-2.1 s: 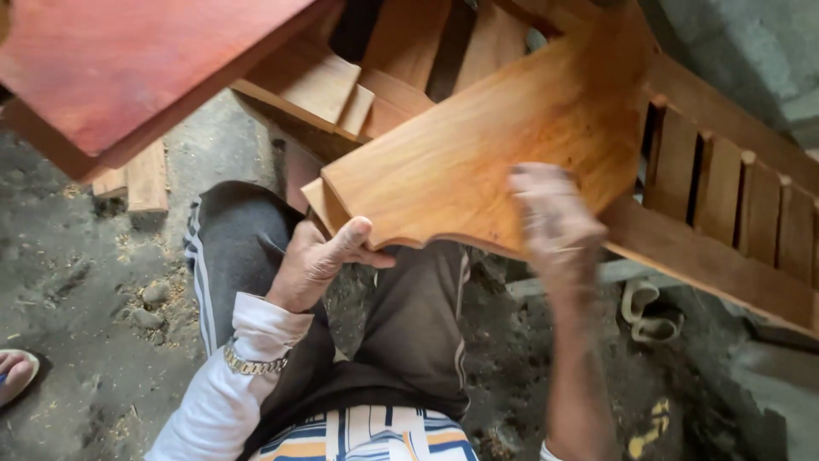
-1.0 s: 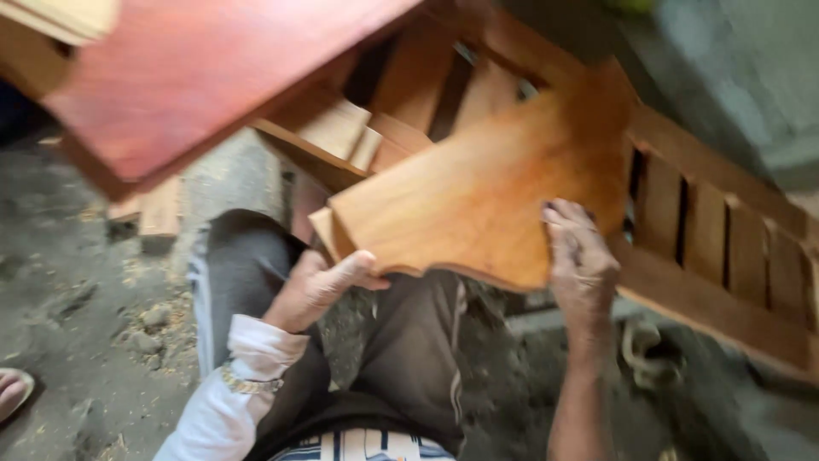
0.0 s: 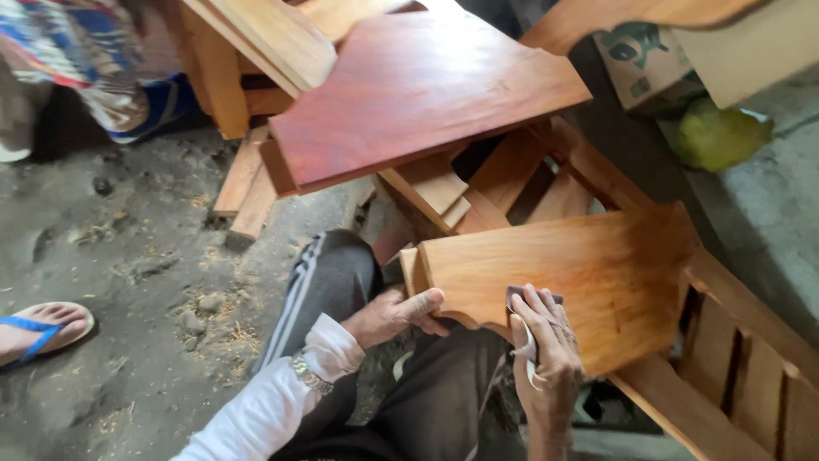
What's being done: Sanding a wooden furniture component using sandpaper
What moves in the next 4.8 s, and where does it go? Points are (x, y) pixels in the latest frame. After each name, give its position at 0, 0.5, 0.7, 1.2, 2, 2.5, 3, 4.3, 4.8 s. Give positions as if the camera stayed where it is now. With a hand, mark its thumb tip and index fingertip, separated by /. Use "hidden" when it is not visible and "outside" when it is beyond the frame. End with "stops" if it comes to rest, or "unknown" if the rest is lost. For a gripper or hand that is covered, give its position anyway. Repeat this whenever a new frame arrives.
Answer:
curved light-brown wooden panel: (563, 282) (578, 290) (565, 290) (560, 293) (563, 287) (534, 287) (536, 292) (557, 288) (562, 290)
folded sandpaper sheet: (532, 314) (534, 316) (534, 318) (526, 324) (459, 292) (616, 268) (623, 261) (474, 261) (511, 257)
left hand: (439, 297)/(448, 309) (436, 269)/(440, 257) (430, 286)/(444, 262) (416, 285)/(430, 290) (418, 245)/(429, 247) (407, 249)/(419, 254) (410, 240)/(421, 246) (409, 231)/(416, 241) (401, 238)/(410, 242)
right hand: (519, 321)/(514, 299) (518, 320)/(515, 298) (517, 321)/(515, 301) (510, 334)/(511, 315) (447, 300)/(444, 276) (610, 270)/(597, 260) (623, 261)/(623, 250) (470, 302)/(466, 253) (499, 255)/(502, 233)

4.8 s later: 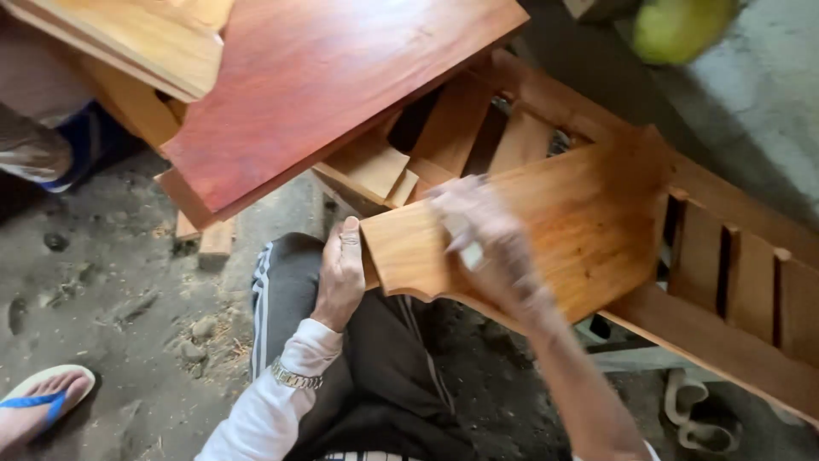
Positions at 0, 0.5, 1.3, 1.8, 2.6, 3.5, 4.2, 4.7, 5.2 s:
curved light-brown wooden panel: (531, 233) (514, 231) (508, 233) (504, 229) (506, 231) (507, 236) (505, 239) (503, 220) (505, 219)
folded sandpaper sheet: (461, 220) (556, 175) (602, 157) (607, 156) (640, 135) (633, 146) (607, 155) (630, 150) (642, 152)
left hand: (353, 222)/(367, 222) (345, 219)/(355, 242) (342, 218)/(366, 229) (328, 215)/(350, 232) (345, 211)/(365, 222) (352, 227)/(356, 212) (375, 225)/(357, 208) (368, 216)/(350, 208) (369, 213)/(351, 206)
right hand: (448, 221)/(445, 197) (563, 195)/(547, 168) (586, 165)/(576, 152) (609, 158)/(603, 149) (642, 133)/(640, 125) (632, 145)/(628, 127) (616, 157)/(603, 134) (626, 163)/(627, 141) (641, 155)/(637, 150)

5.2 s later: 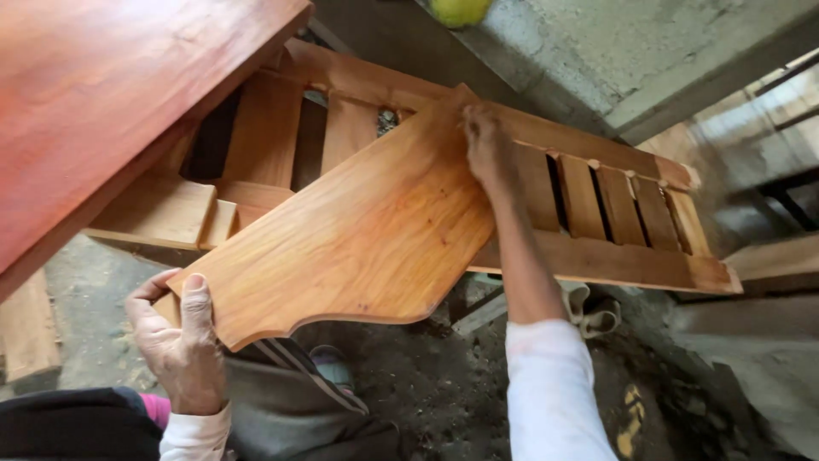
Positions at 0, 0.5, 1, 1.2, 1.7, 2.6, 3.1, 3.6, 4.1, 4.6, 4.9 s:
curved light-brown wooden panel: (358, 230) (361, 235) (362, 231) (358, 231) (352, 236) (341, 251) (373, 234) (378, 221) (361, 240) (348, 248) (369, 239)
folded sandpaper sheet: (470, 123) (449, 128) (469, 118) (347, 212) (354, 179) (427, 152) (349, 241) (306, 260) (373, 186) (417, 163) (212, 336)
left hand: (194, 279)/(173, 276) (180, 285)/(175, 281) (156, 295)/(178, 279) (157, 295)/(176, 279) (150, 299)/(173, 283) (151, 299)/(167, 277) (149, 292)/(167, 274) (151, 293)/(174, 274) (134, 301)/(176, 276) (112, 324)/(164, 272) (98, 345)/(149, 274)
right hand: (469, 126)/(465, 123) (448, 134)/(438, 123) (463, 121)/(463, 119) (357, 215)/(355, 181) (349, 183)/(335, 172) (412, 152)/(405, 137) (374, 283)/(343, 222) (325, 270)/(315, 218) (386, 204)/(369, 192) (420, 177)/(404, 165) (206, 368)/(183, 325)

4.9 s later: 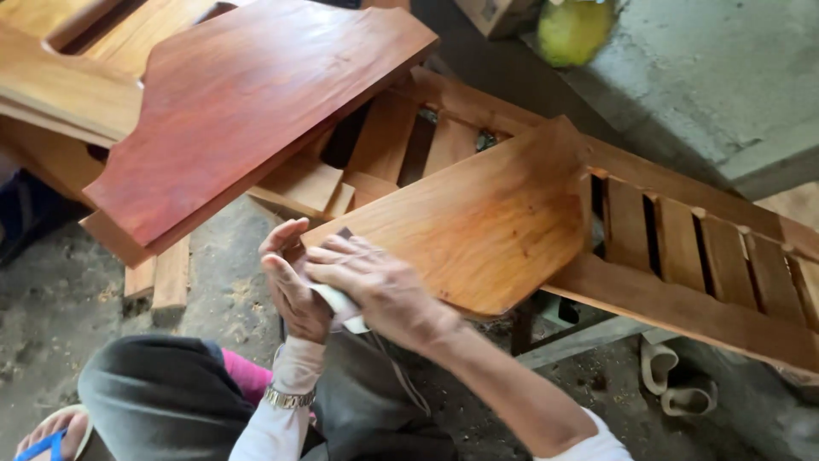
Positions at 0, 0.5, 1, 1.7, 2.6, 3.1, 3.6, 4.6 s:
folded sandpaper sheet: (333, 275) (399, 255) (476, 237) (352, 294) (515, 237) (542, 168) (577, 186) (399, 245)
left hand: (262, 260)/(296, 221) (276, 252)/(300, 220) (266, 257)/(291, 222) (279, 230)/(300, 214) (321, 229)/(301, 212) (320, 226)/(298, 212) (318, 225)/(301, 213) (328, 248)/(323, 217)
right hand: (325, 299)/(315, 262) (393, 311)/(381, 239) (476, 233)/(465, 216) (341, 351)/(337, 286) (508, 265)/(506, 232) (534, 184)/(533, 177) (566, 182)/(555, 177) (414, 275)/(395, 237)

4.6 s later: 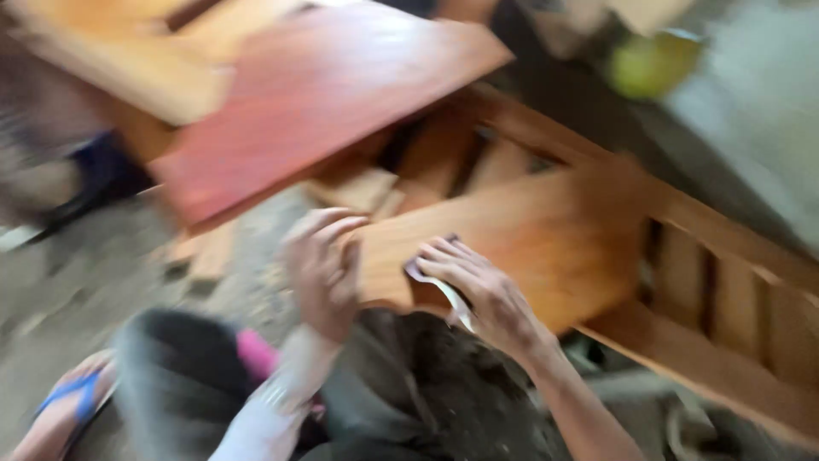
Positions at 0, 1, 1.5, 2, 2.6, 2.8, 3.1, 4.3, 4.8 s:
folded sandpaper sheet: (435, 266) (613, 178) (632, 192) (631, 198) (623, 212) (514, 265) (624, 221) (534, 322) (551, 335)
left hand: (367, 259)/(366, 228) (433, 308)/(412, 236) (430, 308)/(410, 238) (431, 308)/(410, 240) (431, 309)/(411, 241) (431, 308)/(410, 242) (432, 307)/(410, 239) (430, 307)/(405, 234) (432, 308)/(408, 232)
right hand: (445, 299)/(432, 257) (601, 187)/(597, 172) (627, 201)/(622, 190) (633, 212)/(632, 198) (618, 229)/(617, 205) (495, 268)/(492, 247) (629, 229)/(620, 217) (524, 334)/(523, 301) (548, 344)/(553, 309)

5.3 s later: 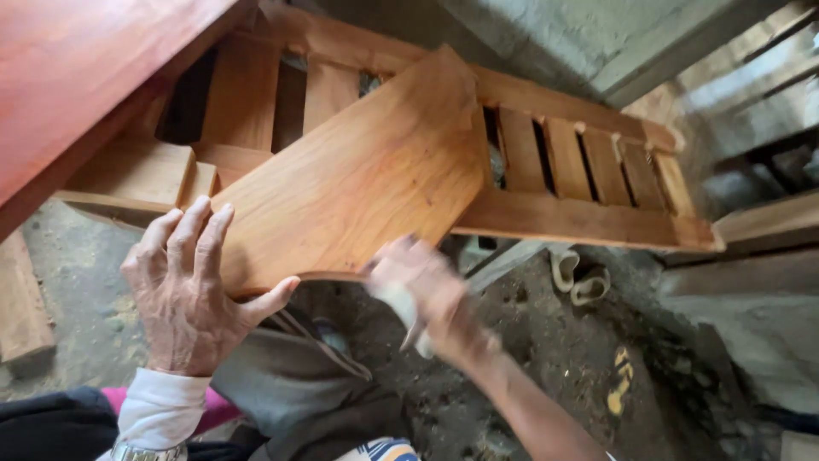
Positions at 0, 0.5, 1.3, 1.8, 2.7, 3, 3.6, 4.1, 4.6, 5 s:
curved light-brown wooden panel: (358, 182) (361, 180) (358, 182) (353, 187) (352, 190) (347, 200) (334, 209) (325, 206) stops
folded sandpaper sheet: (394, 279) (415, 271) (462, 194) (432, 241) (361, 242) (413, 185) (386, 225) (394, 224) (383, 230) (419, 177)
left hand: (296, 276)/(226, 213) (295, 274)/(229, 213) (299, 279)/(227, 214) (300, 283)/(230, 215) (282, 270)/(227, 209) (241, 247)/(218, 199) (248, 252)/(221, 210) stops
right hand: (391, 290)/(384, 263) (425, 277)/(404, 255) (456, 204)/(444, 193) (432, 252)/(417, 235) (371, 260)/(340, 230) (424, 177)/(394, 177) (395, 218)/(384, 202) (401, 227)/(389, 216) (382, 238)/(370, 223) (409, 183)/(402, 179)

